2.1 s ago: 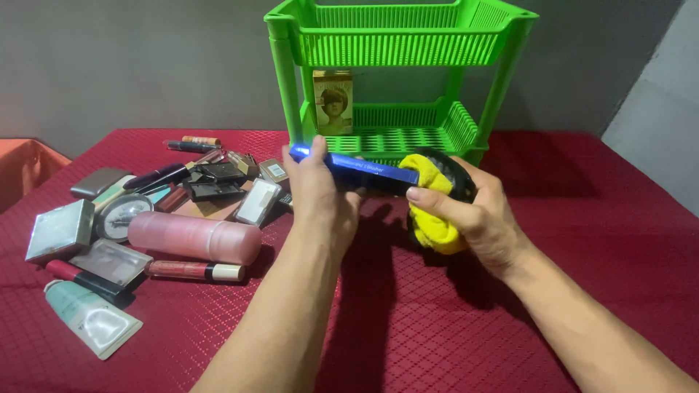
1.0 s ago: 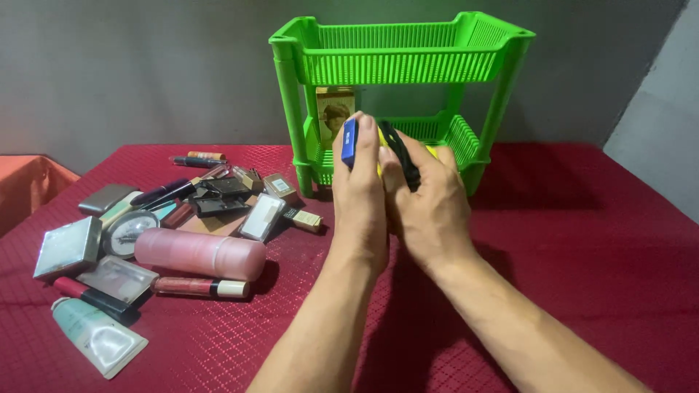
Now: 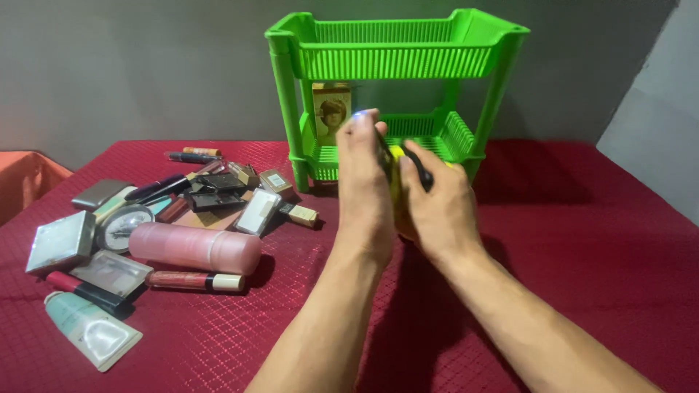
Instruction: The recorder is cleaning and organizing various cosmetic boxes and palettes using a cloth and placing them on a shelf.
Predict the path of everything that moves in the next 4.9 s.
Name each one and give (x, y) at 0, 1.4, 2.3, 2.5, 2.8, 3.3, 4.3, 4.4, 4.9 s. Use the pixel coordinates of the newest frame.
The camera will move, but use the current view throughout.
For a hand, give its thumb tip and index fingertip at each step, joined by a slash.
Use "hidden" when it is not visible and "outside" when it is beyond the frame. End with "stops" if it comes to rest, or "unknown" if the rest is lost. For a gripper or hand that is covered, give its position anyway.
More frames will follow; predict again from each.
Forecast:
blue and black eyeshadow palette box: (380, 153) (347, 159) (367, 174) (375, 169) (370, 172) (370, 177) (381, 215) (379, 210) (392, 199)
yellow cloth with black trim: (400, 180) (390, 215) (388, 239) (390, 213) (382, 223) (384, 232) (393, 193) (390, 192) (420, 186)
left hand: (356, 119)/(373, 113) (323, 129)/(315, 114) (338, 143)/(367, 152) (359, 147)/(386, 156) (351, 150)/(374, 158) (352, 149)/(378, 156) (360, 159)/(396, 167) (360, 156)/(390, 169) (364, 140)/(390, 150)
right hand: (405, 164)/(410, 147) (382, 184)/(390, 178) (381, 197)/(388, 196) (387, 167)/(398, 164) (383, 179)/(393, 173) (379, 188)/(386, 175) (388, 160)/(394, 151) (388, 158)/(394, 149) (421, 140)/(418, 143)

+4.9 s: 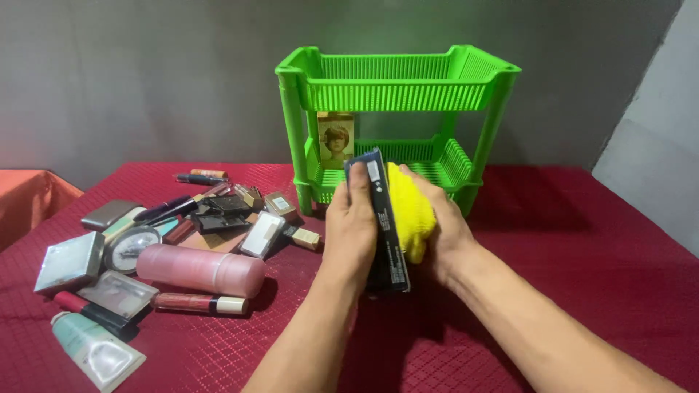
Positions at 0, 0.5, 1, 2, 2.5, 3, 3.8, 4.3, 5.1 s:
blue and black eyeshadow palette box: (383, 224) (405, 226) (401, 226) (401, 221) (390, 219) (373, 198) (371, 220) (364, 194) (398, 190)
yellow cloth with black trim: (410, 211) (423, 226) (414, 209) (407, 199) (402, 200) (407, 224) (386, 218) (376, 248) (432, 198)
left hand: (356, 168)/(381, 176) (416, 167)/(421, 171) (391, 181)/(413, 175) (387, 175)/(413, 183) (377, 174)/(406, 190) (348, 161)/(367, 169) (361, 180)/(394, 185) (348, 162)/(387, 182) (412, 214)/(394, 164)
right hand: (410, 168)/(408, 170) (426, 185)/(418, 192) (410, 170)/(413, 171) (405, 165)/(415, 167) (404, 165)/(414, 165) (402, 178)/(389, 185) (380, 183)/(386, 181) (370, 209)/(375, 205) (421, 166)/(415, 164)

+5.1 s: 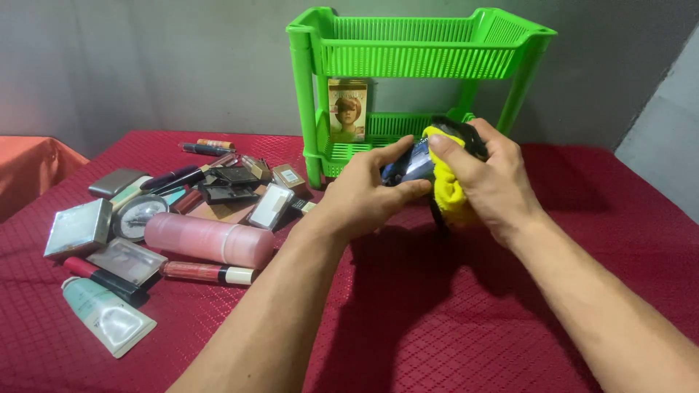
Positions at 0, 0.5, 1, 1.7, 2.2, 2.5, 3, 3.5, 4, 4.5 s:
blue and black eyeshadow palette box: (413, 166) (424, 145) (389, 143) (430, 185) (421, 180) (386, 160) (388, 165) (405, 184) (389, 171) (415, 181)
yellow cloth with black trim: (450, 175) (436, 177) (433, 201) (440, 185) (434, 168) (395, 209) (397, 194) (411, 173) (424, 189) (429, 167)
left hand: (427, 191)/(409, 139) (428, 145)/(414, 130) (372, 101)/(388, 119) (422, 127)/(421, 127) (420, 137)/(451, 165) (381, 131)/(420, 155) (381, 133)/(416, 151) (395, 137)/(429, 158) (380, 138)/(396, 152) (398, 123)/(428, 145)
right hand: (440, 139)/(433, 138) (446, 143)/(449, 137) (438, 159)/(431, 157) (459, 143)/(451, 153) (441, 122)/(443, 131) (397, 160)/(401, 165) (399, 144)/(402, 150) (418, 130)/(424, 137) (447, 145)/(431, 150) (435, 128)/(428, 133)

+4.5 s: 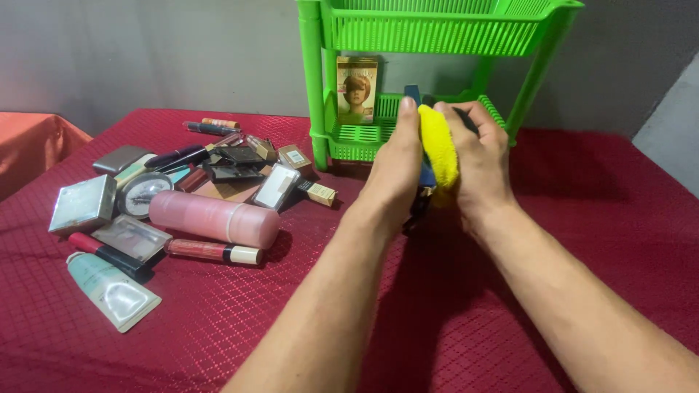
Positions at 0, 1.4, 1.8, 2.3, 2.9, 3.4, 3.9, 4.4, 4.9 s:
blue and black eyeshadow palette box: (423, 164) (380, 136) (410, 129) (404, 130) (374, 129) (368, 127) (367, 138) stops
yellow cloth with black trim: (438, 148) (397, 195) (419, 165) (420, 176) (443, 181) (434, 190) (443, 187) (434, 187) (437, 182)
left hand: (405, 102)/(437, 126) (368, 116)/(414, 137) (401, 128)/(439, 149) (397, 129)/(431, 146) (413, 142)/(396, 129) (405, 137)/(386, 111) (399, 144)/(394, 120) (397, 122)/(386, 140) (397, 128)/(377, 127)
right hand: (446, 107)/(437, 113) (397, 141)/(403, 151) (426, 124)/(435, 131) (418, 135)/(427, 137) (462, 138)/(438, 139) (447, 153)/(420, 164) (451, 153)/(421, 162) (447, 146)/(430, 152) (436, 122)/(409, 149)

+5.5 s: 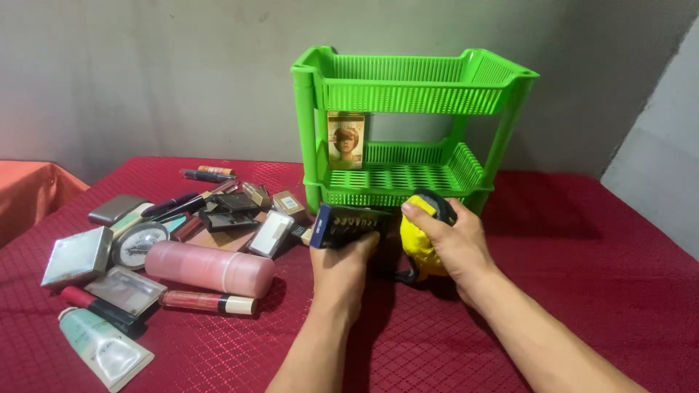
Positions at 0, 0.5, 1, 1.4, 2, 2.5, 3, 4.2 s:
blue and black eyeshadow palette box: (352, 227) (387, 223) (381, 239) (390, 244) (373, 237) (375, 205) (357, 192) (371, 184)
yellow cloth with black trim: (422, 235) (415, 223) (413, 250) (423, 251) (412, 258) (413, 243) (399, 230) (442, 221)
left hand: (376, 233)/(367, 212) (392, 230)/(396, 216) (397, 251)/(395, 223) (429, 240)/(397, 225) (398, 226)/(369, 215) (392, 204)/(385, 179) (381, 176)/(353, 142) (316, 151)/(337, 163)
right hand: (408, 209)/(414, 212) (407, 186)/(411, 192) (418, 219)/(412, 225) (432, 218)/(423, 221) (421, 215)/(414, 221) (407, 205)/(410, 217) (393, 194)/(399, 199) (420, 202)/(416, 199)

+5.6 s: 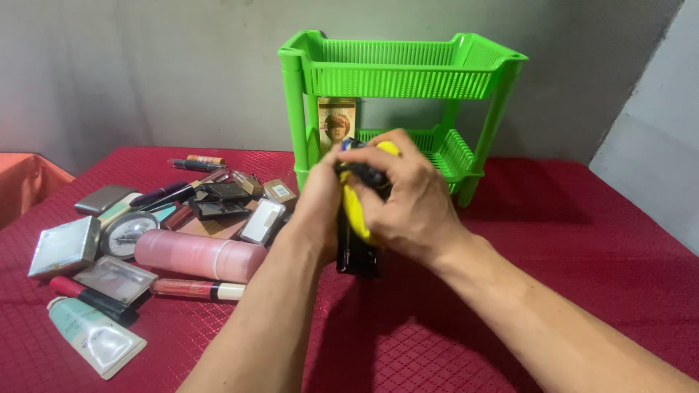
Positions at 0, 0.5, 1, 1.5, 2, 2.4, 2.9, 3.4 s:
blue and black eyeshadow palette box: (349, 216) (357, 225) (337, 183) (358, 181) (374, 200) (351, 164) (385, 203) (387, 204)
yellow cloth with black trim: (360, 196) (367, 191) (375, 238) (406, 216) (384, 184) (373, 194) (395, 179) (396, 181)
left hand: (339, 141)/(381, 155) (327, 139)/(380, 165) (302, 127)/(324, 128) (337, 141)/(313, 161) (357, 151)/(392, 151) (335, 130)/(370, 133) (373, 152)/(406, 160) (374, 149)/(406, 155)
right hand: (348, 190)/(341, 162) (364, 166)/(369, 144) (368, 228)/(363, 205) (398, 192)/(406, 180) (377, 153)/(388, 144) (366, 177)/(367, 169) (397, 144)/(400, 148) (395, 148)/(397, 153)

